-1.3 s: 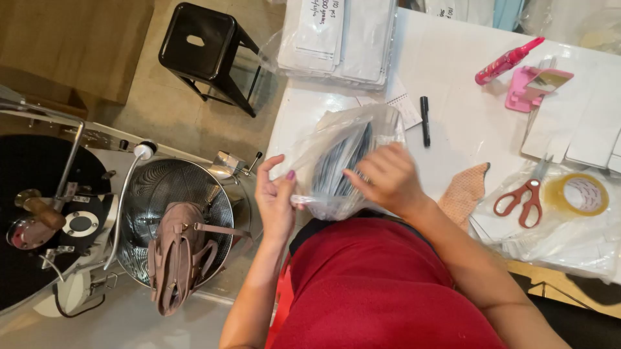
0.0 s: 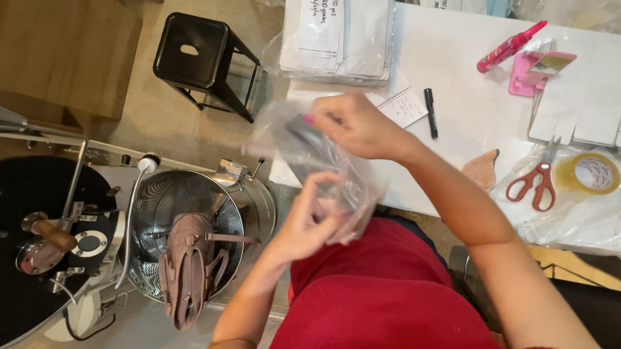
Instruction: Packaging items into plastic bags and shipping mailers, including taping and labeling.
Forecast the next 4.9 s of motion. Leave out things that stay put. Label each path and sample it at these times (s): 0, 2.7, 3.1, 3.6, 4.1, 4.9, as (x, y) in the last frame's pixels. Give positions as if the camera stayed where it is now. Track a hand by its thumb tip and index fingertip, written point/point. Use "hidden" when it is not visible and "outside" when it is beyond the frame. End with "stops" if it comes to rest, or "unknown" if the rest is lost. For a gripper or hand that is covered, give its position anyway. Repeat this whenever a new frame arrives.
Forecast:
clear plastic bag of white pouches: (318, 170) (362, 165) (365, 162) (381, 160) (388, 158) (395, 158)
stack of flat white pouches: (561, 102) (561, 102) (561, 102) (561, 102) (566, 78) (575, 87)
left hand: (342, 219)/(342, 180) (448, 152)/(448, 141) (452, 135)/(456, 128) (423, 144)/(427, 135) (441, 150)/(447, 139) (447, 148)/(448, 138)
right hand: (311, 117)/(319, 133) (386, 174)/(379, 156) (393, 173)/(385, 160) (504, 127)/(506, 122) (526, 104)/(568, 76) (577, 87)/(585, 84)

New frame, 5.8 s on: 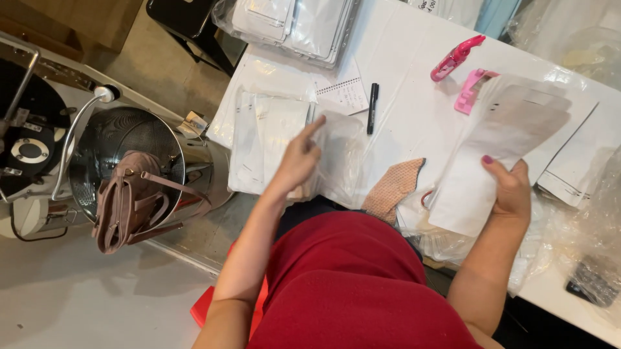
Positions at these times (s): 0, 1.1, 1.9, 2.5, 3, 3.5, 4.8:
clear plastic bag of white pouches: (279, 145) (234, 148) (292, 145) (274, 136) (280, 138) (284, 144) (277, 153)
stack of flat white pouches: (493, 150) (376, 154) (357, 141) (351, 112) (396, 148) (393, 178) (370, 143)
left hand: (315, 153)/(323, 119) (201, 164)/(199, 152) (326, 188)/(326, 191) (316, 177)/(300, 138) (309, 172)/(305, 142) (314, 172)/(317, 168) (360, 190)/(346, 168)
right hand: (486, 158)/(499, 151) (383, 153)/(382, 143) (360, 133)/(347, 138) (355, 110)/(347, 109) (402, 148)/(392, 144) (398, 180)/(394, 162) (370, 146)/(378, 128)

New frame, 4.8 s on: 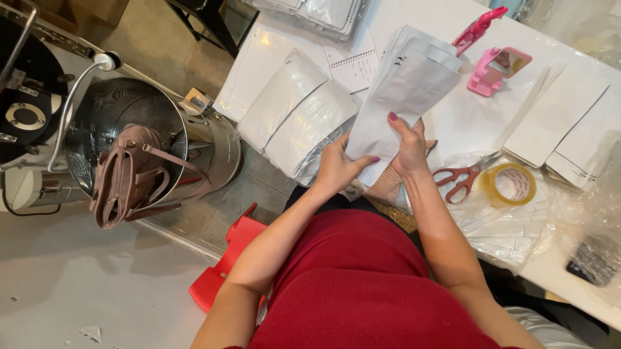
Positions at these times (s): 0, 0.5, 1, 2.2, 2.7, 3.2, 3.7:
stack of flat white pouches: (398, 105) (429, 150) (393, 161) (357, 164) (356, 165) (344, 177) (349, 164)
left hand: (380, 159)/(366, 137) (341, 163)/(345, 157) (340, 146)/(327, 119) (335, 123)/(320, 118) (331, 104)/(324, 111) (365, 116)/(358, 117) (371, 135)/(369, 135)
right hand: (391, 114)/(400, 97) (427, 153)/(428, 128) (390, 165)/(386, 138) (352, 150)/(349, 139) (343, 148)/(345, 138) (341, 157)/(340, 144) (356, 152)/(353, 141)

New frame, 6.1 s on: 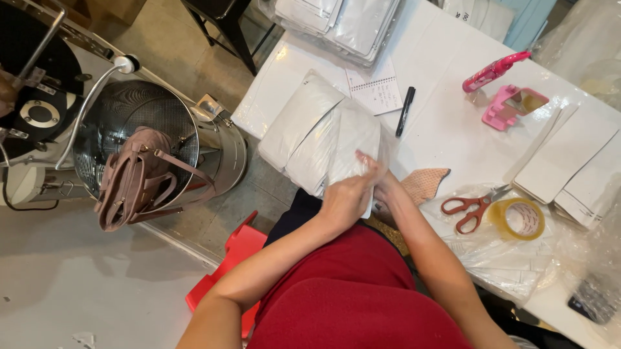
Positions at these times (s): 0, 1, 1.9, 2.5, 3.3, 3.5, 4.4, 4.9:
stack of flat white pouches: (353, 155) (359, 161) (349, 159) (353, 148) (345, 144) (342, 143) (336, 138) (332, 139)
left hand: (367, 191)/(373, 178) (322, 193)/(318, 182) (333, 217)/(334, 220) (355, 203)/(322, 162) (358, 193)/(357, 177) (360, 192)/(360, 174) (368, 191)/(370, 172) (387, 154)/(389, 156)
right hand: (361, 155)/(356, 161) (355, 188)/(354, 178) (338, 180)/(345, 168) (335, 176)/(343, 163) (335, 170)/(346, 166) (333, 168)/(355, 160) (329, 166)/(343, 171) (332, 140)/(338, 140)

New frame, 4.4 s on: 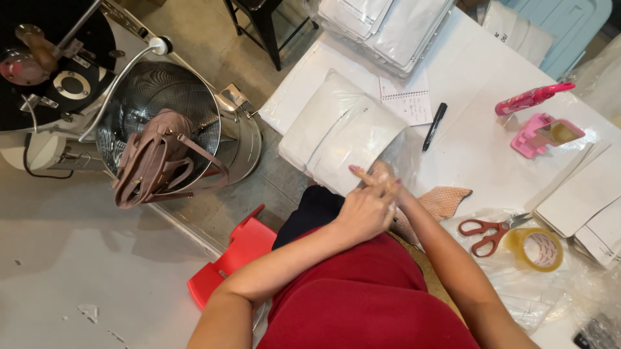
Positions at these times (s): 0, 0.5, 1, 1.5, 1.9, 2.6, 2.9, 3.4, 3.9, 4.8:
clear plastic bag of white pouches: (344, 136) (349, 137) (342, 135) (339, 130) (342, 133) (342, 134) (344, 133) (345, 135) (340, 127) (299, 91)
stack of flat white pouches: (361, 145) (357, 146) (346, 142) (345, 137) (351, 139) (351, 143) (353, 144) (350, 144) (339, 135) hidden
left hand: (396, 205)/(399, 186) (417, 169)/(418, 171) (412, 176)/(416, 170) (412, 174)/(416, 168) (342, 124)/(339, 105) (350, 126)/(342, 105) (406, 203)/(411, 155) (400, 183)/(409, 175) (376, 156)/(385, 152) (242, 39)/(256, 32)
right hand: (351, 172)/(363, 179) (357, 147)/(362, 146) (356, 144)/(362, 153) (353, 141)/(357, 153) (355, 147)/(357, 152) (356, 141)/(361, 152) (358, 161)/(367, 163) (348, 177)/(345, 150) (331, 155)/(324, 135) (303, 148)/(293, 98)

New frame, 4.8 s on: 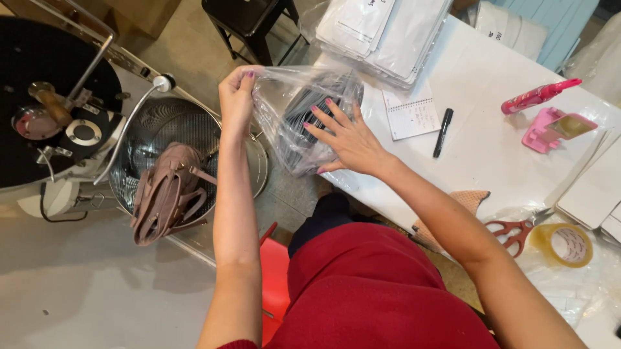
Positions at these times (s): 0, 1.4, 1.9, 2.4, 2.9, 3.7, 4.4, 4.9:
clear plastic bag of white pouches: (310, 116) (321, 145) (344, 152) (345, 150) (347, 154) (351, 158) (345, 155) (343, 155)
left hand: (251, 73)/(263, 65) (294, 176)/(299, 177) (364, 210)/(363, 203) (373, 195)/(382, 190) (380, 200)/(391, 194) (378, 213)/(390, 203) (357, 232)/(335, 198) (311, 211)/(297, 181)
right hand: (319, 169)/(305, 123) (331, 164)/(329, 146) (383, 196)/(385, 194) (371, 212)/(374, 213) (380, 220)/(384, 222) (340, 213)/(326, 192) (330, 215)/(318, 190) (322, 214)/(305, 197)

